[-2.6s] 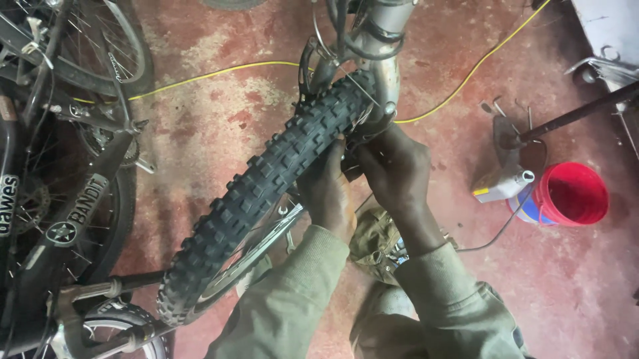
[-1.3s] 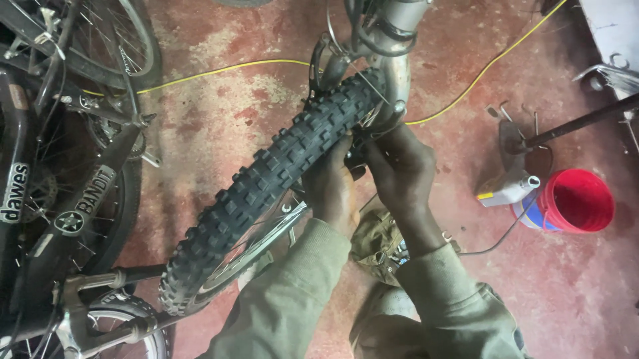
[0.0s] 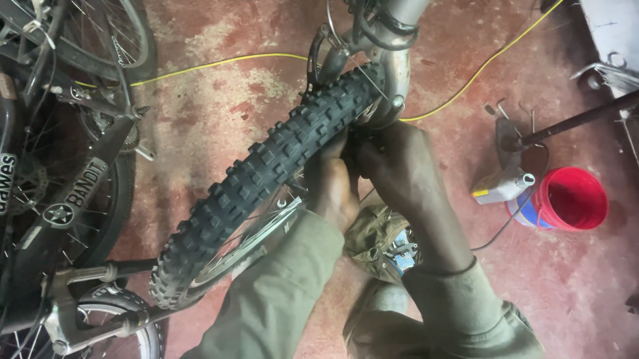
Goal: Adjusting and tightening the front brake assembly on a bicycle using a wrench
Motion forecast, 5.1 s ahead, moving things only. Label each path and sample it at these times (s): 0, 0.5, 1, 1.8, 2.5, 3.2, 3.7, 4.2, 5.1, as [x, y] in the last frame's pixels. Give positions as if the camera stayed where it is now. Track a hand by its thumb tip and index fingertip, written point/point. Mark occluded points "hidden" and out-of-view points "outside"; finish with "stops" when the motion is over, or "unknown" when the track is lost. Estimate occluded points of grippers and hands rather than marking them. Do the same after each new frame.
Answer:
silver Trax bicycle with knobby front tire: [387, 58] [387, 58] [392, 68] [418, 64] [419, 47] [386, 40] [386, 39] [391, 40] [398, 23]
brake pad with threaded post: hidden hidden hidden hidden hidden [360, 155] [363, 153] [363, 153] [367, 173]
left hand: [350, 124]/[353, 129] [340, 125]/[347, 125] [332, 128]/[341, 122] [340, 135]/[352, 139] [353, 139]/[362, 136] [340, 143]/[355, 136] [344, 141]/[361, 133] [339, 147]/[352, 144] [354, 175]/[374, 172]
right hand: [361, 150]/[356, 156] [351, 151]/[353, 143] [367, 152]/[385, 163] [375, 139]/[378, 142] [393, 129]/[423, 150] [382, 113]/[410, 147] [388, 111]/[405, 143] [387, 107]/[401, 139] [393, 110]/[394, 128]

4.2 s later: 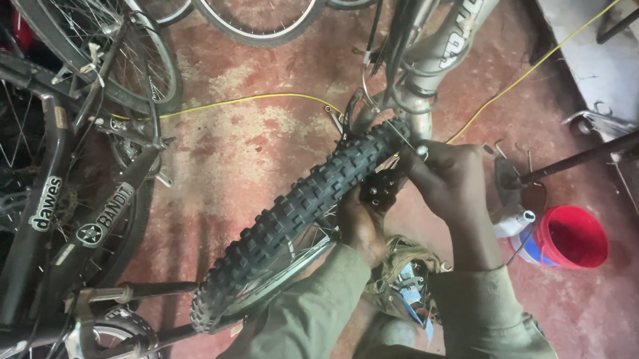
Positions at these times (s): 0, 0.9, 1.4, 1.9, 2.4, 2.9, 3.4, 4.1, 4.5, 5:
silver Trax bicycle with knobby front tire: [415, 106] [423, 105] [429, 109] [425, 107] stops
brake pad with threaded post: [376, 189] [385, 210] [343, 141] [335, 137] [338, 142] [335, 143] [314, 142] [318, 135] [327, 138] [327, 137]
small silver nut: hidden hidden hidden [334, 177] [336, 178] [335, 179] [319, 177] hidden hidden [326, 176]
thick silver spacer washer: hidden hidden hidden [336, 141] [340, 145] [338, 146] [317, 145] [323, 138] [333, 143] [352, 146]
left hand: [355, 184]/[366, 180] [373, 211]/[391, 209] [322, 142]/[344, 139] [316, 140]/[333, 122] [319, 143]/[336, 126] [318, 148]/[333, 129] [292, 141]/[316, 122] [297, 139]/[326, 121] [308, 141]/[335, 122] [308, 134]/[329, 121]
right hand: [405, 154]/[417, 181] [410, 157]/[411, 172] [428, 161]/[432, 186] [438, 142]/[452, 141] [419, 147]/[426, 144] [392, 154]/[390, 126] [389, 154]/[388, 134] [324, 171]/[325, 135] [335, 157]/[334, 144] [351, 156]/[355, 140]

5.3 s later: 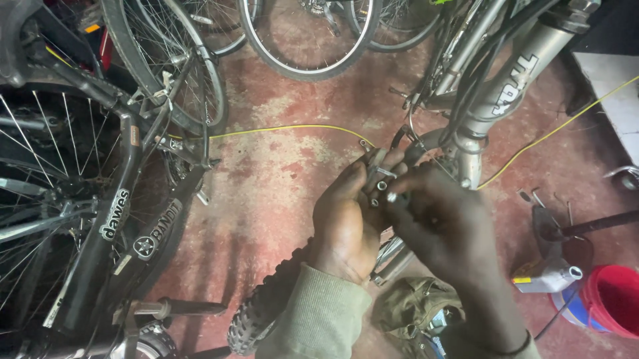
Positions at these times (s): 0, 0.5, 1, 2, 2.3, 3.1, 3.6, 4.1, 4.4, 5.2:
brake pad with threaded post: [375, 169] [378, 169] [379, 169] [392, 174] [397, 172] [488, 189] [475, 188] [444, 190] [438, 195] [427, 208]
folding hex key tool: hidden hidden hidden hidden hidden [484, 241] [466, 231] [462, 250] hidden hidden
small silver nut: [374, 202] [384, 209] [382, 209] [391, 215] [385, 214] [386, 215] [375, 212] hidden hidden hidden
thick silver spacer washer: [391, 197] [373, 207] [372, 207] [382, 212] [376, 209] [375, 209] [369, 207] hidden hidden hidden
thin metal washer: [381, 185] [389, 186] [398, 179] [394, 177] [400, 172] hidden hidden hidden hidden hidden
left hand: [356, 163]/[377, 152] [361, 166]/[383, 149] [365, 164]/[386, 153] [377, 163]/[385, 159] [368, 163]/[385, 159] [373, 174]/[388, 162] [371, 175]/[384, 163] [374, 171]/[385, 164] [385, 167]/[392, 170] [406, 232]/[411, 242]
right hand: [391, 210]/[394, 189] [390, 200]/[392, 178] [380, 196]/[387, 179] [392, 194]/[400, 175] [395, 181]/[404, 167] [511, 185]/[503, 185] [479, 198]/[478, 187] [437, 197]/[439, 194] [428, 199]/[429, 194] [436, 212]/[429, 208]

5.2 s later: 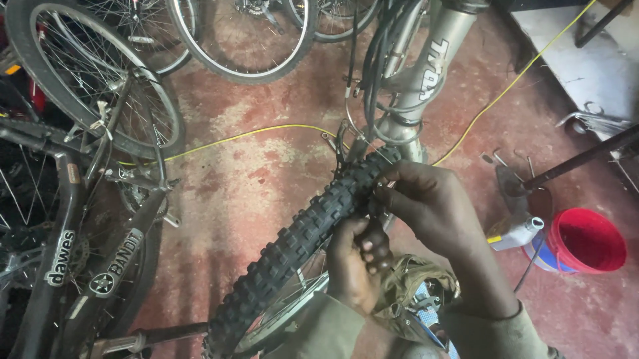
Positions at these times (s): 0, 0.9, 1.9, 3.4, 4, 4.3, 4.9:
brake pad with threaded post: [377, 195] [361, 214] [355, 217] [368, 209] hidden hidden hidden
folding hex key tool: hidden [436, 224] hidden [413, 230] [419, 228] stops
left hand: [363, 223]/[368, 231] [356, 227]/[366, 223] [367, 198]/[372, 206] [367, 194]/[363, 209] [363, 189]/[364, 195] stops
right hand: [386, 198]/[379, 195] [399, 173]/[413, 146] [396, 180]/[404, 165] [390, 182]/[393, 160] [384, 177]/[391, 162] [408, 200]/[406, 161] [405, 180]/[401, 173]

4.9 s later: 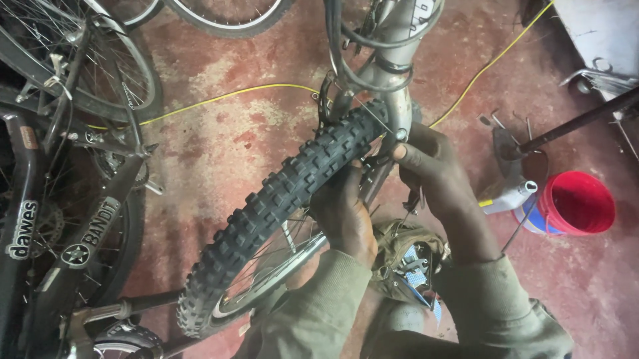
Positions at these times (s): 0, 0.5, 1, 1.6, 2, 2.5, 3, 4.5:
folding hex key tool: [412, 200] [410, 198] [412, 198] [411, 200] [412, 197] [410, 197] [416, 195] [427, 192]
left hand: [356, 156]/[355, 164] [353, 158]/[357, 176] [354, 165]/[363, 172] [359, 160]/[362, 164] [357, 152]/[358, 150] [355, 167]/[354, 165] [348, 171]/[352, 172] [359, 173]/[366, 163]
right hand: [397, 146]/[393, 138] [391, 147]/[388, 143] [384, 160]/[383, 140] [381, 163]/[380, 138] [381, 161]/[381, 136] [384, 162]/[382, 133] [382, 161]/[384, 138] [431, 117]/[413, 131]

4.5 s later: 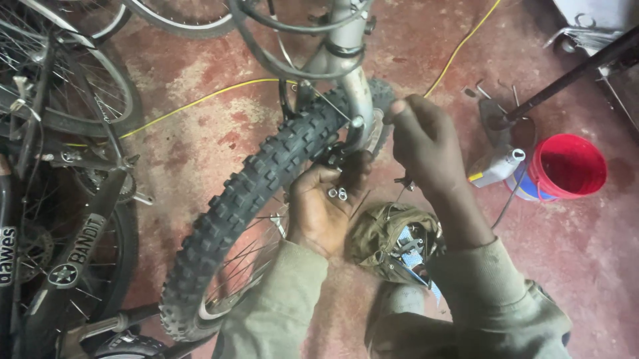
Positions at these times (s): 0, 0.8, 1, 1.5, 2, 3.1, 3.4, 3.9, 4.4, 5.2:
small silver nut: [343, 197] [347, 198] [342, 195] [342, 190] [347, 193] [350, 193] [349, 193] [350, 193] [350, 194] [350, 170]
thick silver spacer washer: [332, 192] [337, 194] [332, 192] [332, 192] [338, 194] [343, 195] [341, 195] [349, 183] [359, 169] hidden
thin metal washer: [341, 191] [346, 193] [341, 190] [349, 180] [354, 158] hidden hidden hidden hidden hidden
left hand: [336, 167]/[344, 156] [333, 167]/[344, 151] [328, 157]/[348, 146] [335, 158]/[341, 150] [330, 163]/[343, 154] [337, 177]/[340, 165] [335, 174]/[339, 162] [344, 154]/[359, 149] [338, 165]/[345, 162] [332, 161]/[345, 159]
right hand: [401, 103]/[388, 119] [370, 164]/[374, 152] [361, 205]/[362, 194] [347, 184]/[344, 176] [349, 162]/[347, 156] [350, 166]/[348, 157] [345, 173]/[343, 160] [343, 207]/[343, 195] [353, 170]/[358, 167] [351, 169]/[358, 161]

